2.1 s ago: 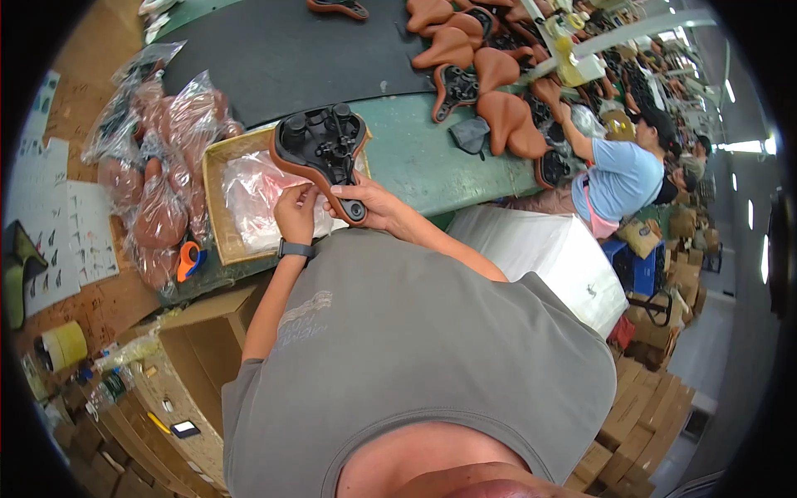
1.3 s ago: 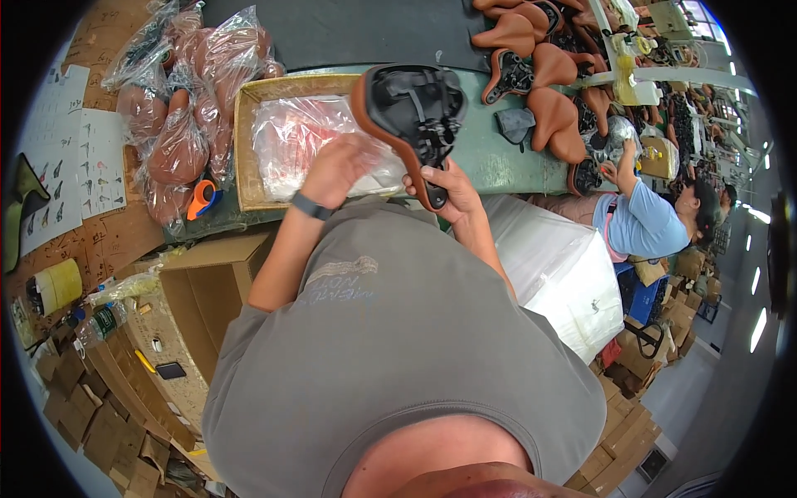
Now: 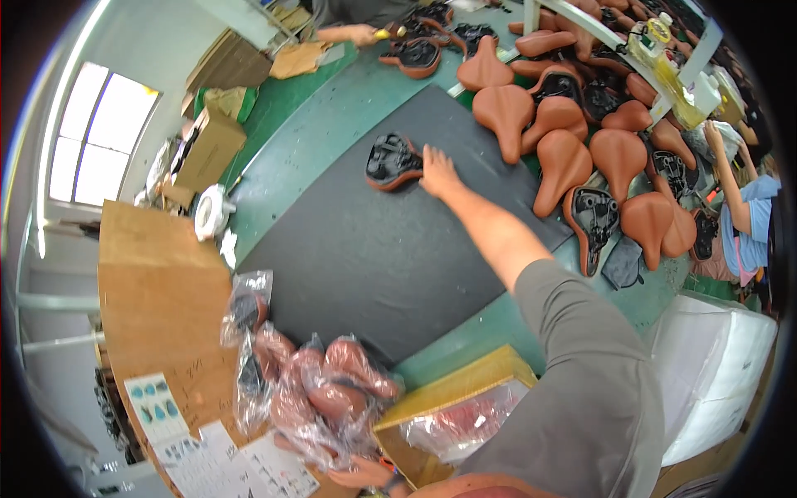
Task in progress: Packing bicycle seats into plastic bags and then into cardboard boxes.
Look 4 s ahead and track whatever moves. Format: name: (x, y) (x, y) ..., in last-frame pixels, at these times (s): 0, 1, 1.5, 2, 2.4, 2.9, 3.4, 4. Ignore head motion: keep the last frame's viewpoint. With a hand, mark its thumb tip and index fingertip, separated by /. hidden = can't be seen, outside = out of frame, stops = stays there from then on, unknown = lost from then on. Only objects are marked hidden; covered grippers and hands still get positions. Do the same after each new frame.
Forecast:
brown bicycle seat: (394, 163) (590, 402) (522, 452) (530, 440) (475, 477) outside outside outside
clear plastic bag: hidden (458, 411) (466, 457) (468, 470) outside outside outside outside
shallow cardboard box of plastic bags: (458, 417) (458, 417) (458, 417) (458, 417) (458, 417) (453, 446) (431, 461) (431, 461)
left hand: (349, 457)/(329, 471) (481, 384)/(489, 386) (507, 458)/(514, 454) (460, 487)/(463, 479) outside outside outside outside
right hand: (425, 173)/(430, 144) (588, 407)/(587, 409) (551, 469)/(534, 451) (571, 444)/(553, 431) (519, 482)/(503, 468) (461, 496)/(456, 496) (319, 465)/(310, 466) outside

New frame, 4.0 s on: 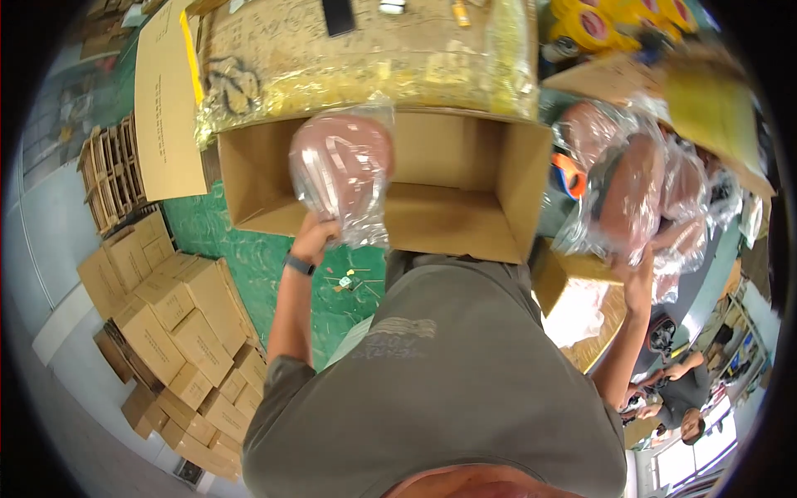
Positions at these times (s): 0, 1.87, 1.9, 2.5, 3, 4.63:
brown bicycle seat: (341, 164) (318, 150) stops
bagged brown bicycle seat: (630, 193) (416, 161) (416, 161) hidden hidden hidden
bagged brown bicycle seat: hidden (667, 215) (658, 226) (371, 149) stops
bagged brown bicycle seat: hidden (689, 269) (685, 278) (438, 158) (434, 158) hidden
clear plastic bag: (345, 172) (318, 150) stops
left hand: (339, 228)/(346, 209) (620, 217)/(628, 183) (607, 229)/(615, 192) (410, 156)/(409, 156) (399, 194)/(398, 174) (332, 232)/(339, 215)
right hand: (614, 261)/(627, 226) (655, 259)/(657, 250) (650, 269)/(658, 259) (448, 149)/(451, 148) (555, 153)/(568, 147) (380, 146)/(391, 126)

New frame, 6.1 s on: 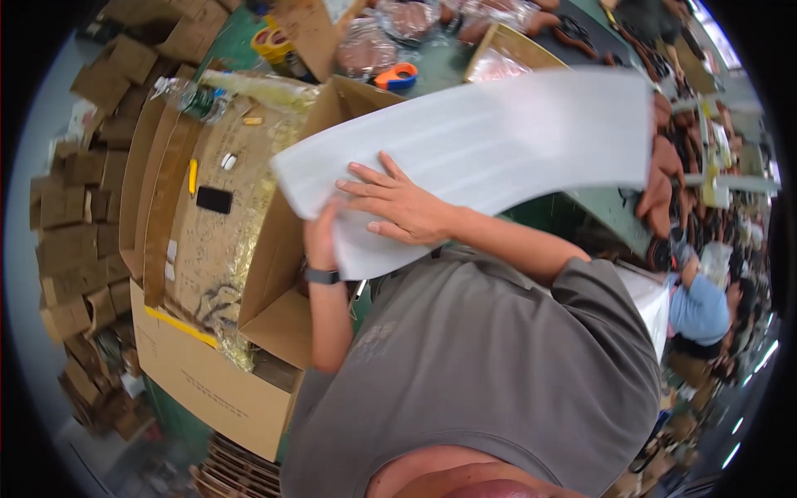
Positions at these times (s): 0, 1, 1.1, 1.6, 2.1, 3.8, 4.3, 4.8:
bagged brown bicycle seat: hidden outside outside (330, 51) (319, 281) (318, 273) stops
bagged brown bicycle seat: hidden hidden outside (480, 12) (357, 161) hidden (323, 238) (323, 238)
bagged brown bicycle seat: hidden hidden hidden hidden hidden (333, 134) (369, 231) (365, 226)
bagged brown bicycle seat: hidden hidden hidden hidden hidden outside (469, 10) (369, 176)
white foam sheet: (467, 156) (395, 0) stops
left hand: (337, 201)/(334, 187) (395, 68)/(382, 66) (441, 18)/(451, 25) (340, 95)/(358, 73) (305, 306)/(296, 299) (414, 47)/(414, 60) (330, 226)/(319, 214) (344, 211)/(338, 199)
right hand: (373, 224)/(356, 200) (469, 12)/(465, 3) outside (500, 27)/(498, 12) (401, 157)/(402, 165) outside (491, 38)/(485, 35) (379, 188)/(375, 170)

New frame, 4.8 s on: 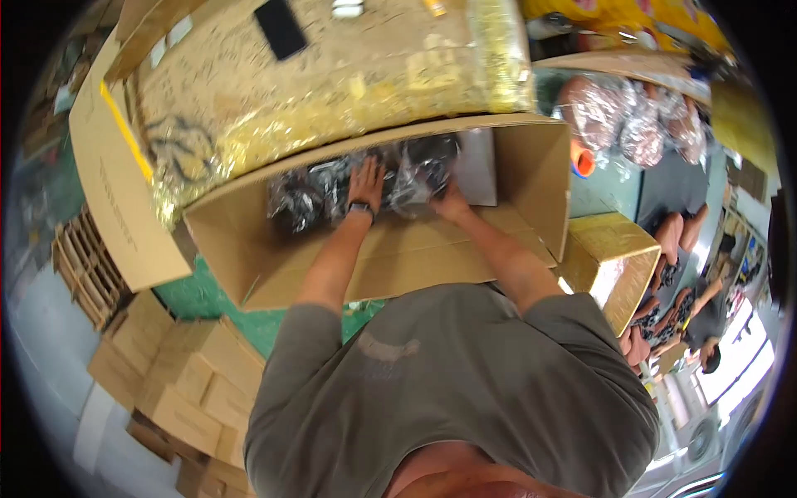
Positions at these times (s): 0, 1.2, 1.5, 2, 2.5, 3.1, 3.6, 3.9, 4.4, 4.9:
bagged brown bicycle seat: (370, 181) hidden hidden (343, 185) (343, 185) (343, 185) (343, 185) hidden hidden hidden
bagged brown bicycle seat: (426, 168) hidden hidden (403, 167) (403, 167) (403, 167) (403, 167) hidden hidden hidden
bagged brown bicycle seat: (640, 134) (606, 190) (424, 277) (452, 208) hidden hidden (451, 167) stops
bagged brown bicycle seat: (661, 111) (661, 111) (641, 109) (617, 178) (621, 166) (523, 270) (269, 283) (285, 216) (279, 212) (278, 210)
bagged brown bicycle seat: hidden (663, 111) (663, 111) (663, 111) (663, 111) (657, 104) (623, 183) (384, 230) (333, 217) (333, 219)
bagged brown bicycle seat: (590, 110) (590, 110) (590, 110) (590, 110) (590, 110) (590, 110) (590, 110) (590, 110) (590, 110) (544, 100)
left hand: (377, 182)/(382, 164) (618, 261)/(599, 231) (450, 312)/(424, 293) (443, 185)/(447, 182) (540, 213)/(538, 203) (561, 337)/(560, 328) (326, 322)/(317, 309) (300, 244)/(295, 235) (305, 227)/(286, 225) (558, 198)/(568, 185)
right hand: (427, 200)/(440, 178) (669, 130)/(673, 101) (619, 88)/(619, 83) (629, 190)/(636, 186) (648, 192)/(638, 192) (650, 93)/(654, 83) (641, 160)/(640, 148) (365, 195)/(384, 177) (335, 212)/(336, 188) (577, 78)/(588, 87)

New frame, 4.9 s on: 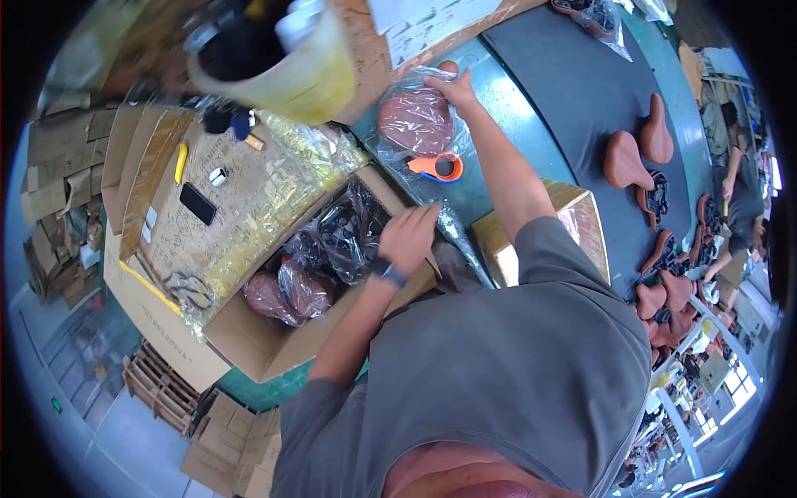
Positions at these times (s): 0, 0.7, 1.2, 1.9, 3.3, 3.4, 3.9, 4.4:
bagged brown bicycle seat: (416, 117) (488, 117) (506, 108) (495, 128) (323, 231) (327, 235) (325, 243) (308, 236)
bagged brown bicycle seat: (592, 15) (592, 15) (595, 16) (571, 99) (364, 252) (363, 253) (364, 253) (340, 296)
orange and blue tape dispenser: (436, 166) (437, 177) stops
left hand: (430, 225)/(436, 206) (461, 207)/(456, 189) (490, 117)/(520, 87) (538, 135)/(523, 94) (325, 274)/(328, 258) (327, 276)/(334, 259) (341, 258)/(310, 273) (339, 262)/(322, 252)
right hand: (426, 76)/(456, 70) (555, 51)/(556, 50) (555, 16)/(557, 10) (573, 135)/(591, 119) (349, 234)/(349, 232) (347, 238)/(346, 237) (346, 247)/(365, 217) (349, 311)/(339, 289)

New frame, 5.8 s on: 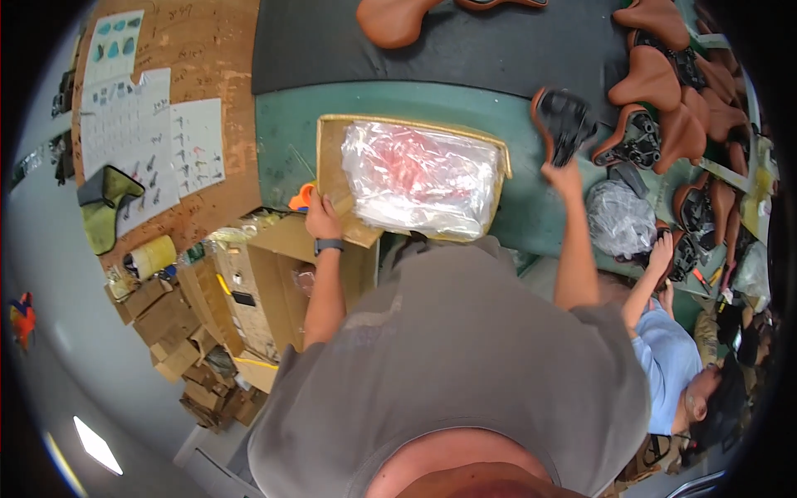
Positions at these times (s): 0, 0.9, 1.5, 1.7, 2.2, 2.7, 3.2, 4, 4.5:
brown bicycle seat: (563, 124) (539, 235) (486, 159) (514, 176) (504, 139) (449, 111) (277, 95) stops
brown bicycle seat: outside outside outside outside outside outside outside (533, 236) (525, 245)
clear plastic bag: (417, 174) (428, 163) (414, 158) (409, 139) (432, 149) (447, 81) (299, 85) stops
clear plastic bag: hidden hidden hidden hidden hidden hidden (388, 124) (398, 158) (355, 201)
left hand: (329, 195)/(318, 187) (426, 187)/(429, 184) (333, 194)/(341, 188) (318, 180)/(330, 176) (343, 129)/(361, 131) (379, 60)/(380, 59) (257, 66)/(254, 59) (458, 175)/(459, 173) (391, 209)/(394, 203)
right hand: (544, 165)/(562, 157) (492, 266)/(498, 252) (427, 224)/(425, 213) (438, 253)/(436, 223) (427, 223)/(435, 183) (460, 148)/(470, 87) outside (515, 252)/(527, 256) (496, 271)/(502, 253)

